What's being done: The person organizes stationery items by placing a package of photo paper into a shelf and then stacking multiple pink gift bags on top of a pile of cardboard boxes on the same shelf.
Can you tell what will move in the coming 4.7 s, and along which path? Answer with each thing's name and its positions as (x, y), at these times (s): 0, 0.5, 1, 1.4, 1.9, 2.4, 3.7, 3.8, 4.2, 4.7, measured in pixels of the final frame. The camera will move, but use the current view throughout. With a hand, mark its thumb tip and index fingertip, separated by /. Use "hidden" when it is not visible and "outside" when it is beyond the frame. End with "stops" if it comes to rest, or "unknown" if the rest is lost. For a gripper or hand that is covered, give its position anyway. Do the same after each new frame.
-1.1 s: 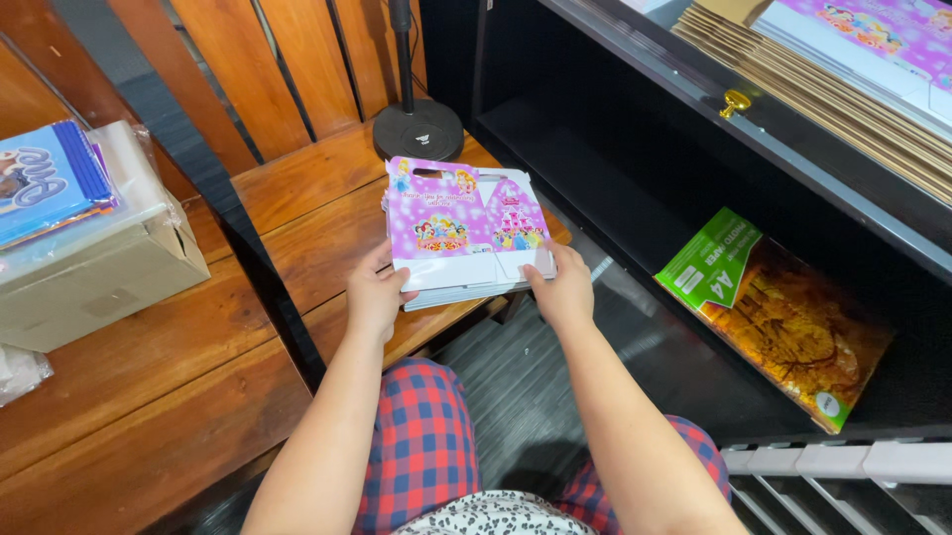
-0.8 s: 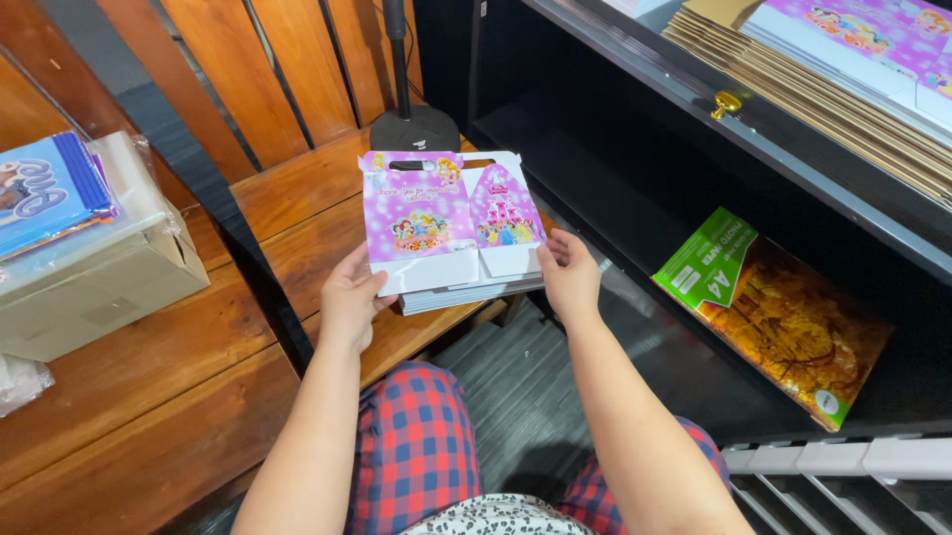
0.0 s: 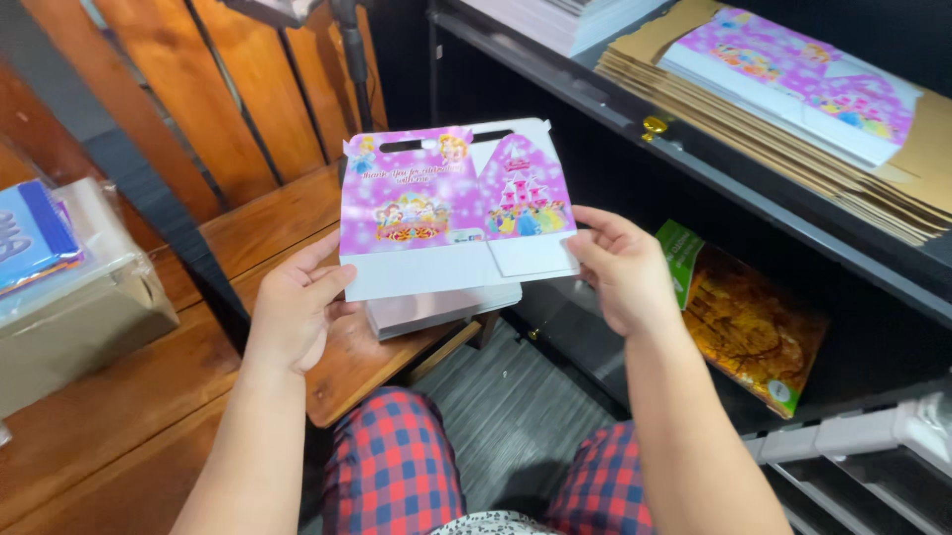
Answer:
pink princess gift bag: (457, 208) (659, 106) (802, 45) (809, 18) (775, 57) (764, 70) (775, 74) stops
pink princess gift bag: (439, 305) (439, 305) (439, 305) (439, 305) (439, 305) (439, 305) (439, 305) (439, 305) (439, 305) (431, 259)
left hand: (356, 269)/(341, 232) (542, 179)/(538, 119) (722, 68)/(705, 10) (727, 35)/outside (711, 52)/(704, 20) (708, 67)/(692, 36) (457, 193)/(454, 176) (401, 237)/(397, 223) (362, 304)/(356, 290) (377, 303)/(368, 291)
right hand: (568, 245)/(572, 212) (852, 185)/(853, 152) outside outside (928, 104)/(941, 100) (903, 124)/(908, 120) (701, 166)/(705, 149) (632, 201)/(635, 188) (508, 281)/(516, 261) (495, 285)/(512, 264)

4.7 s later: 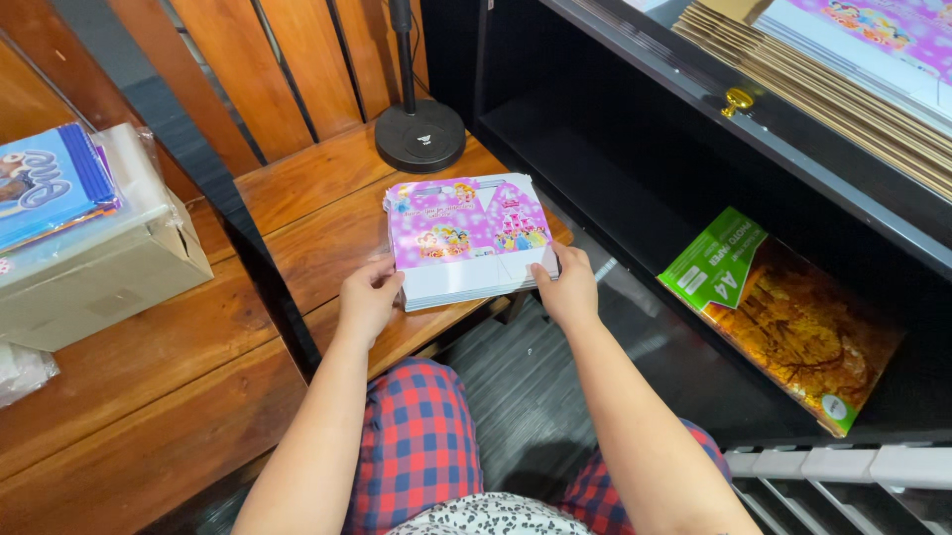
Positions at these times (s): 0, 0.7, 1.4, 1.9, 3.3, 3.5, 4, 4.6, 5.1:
pink princess gift bag: (469, 236) (452, 231) (429, 224) (430, 216) outside outside outside outside outside
left hand: (409, 274)/(400, 260) (387, 264)/(376, 251) (364, 268)/(351, 247) (356, 260)/(343, 236) (781, 68)/(806, 12) outside outside (819, 9)/outside (811, 23)/outside
right hand: (534, 266)/(553, 245) (520, 266)/(534, 251) (524, 256)/(533, 238) (527, 245)/(526, 229) outside outside outside outside outside

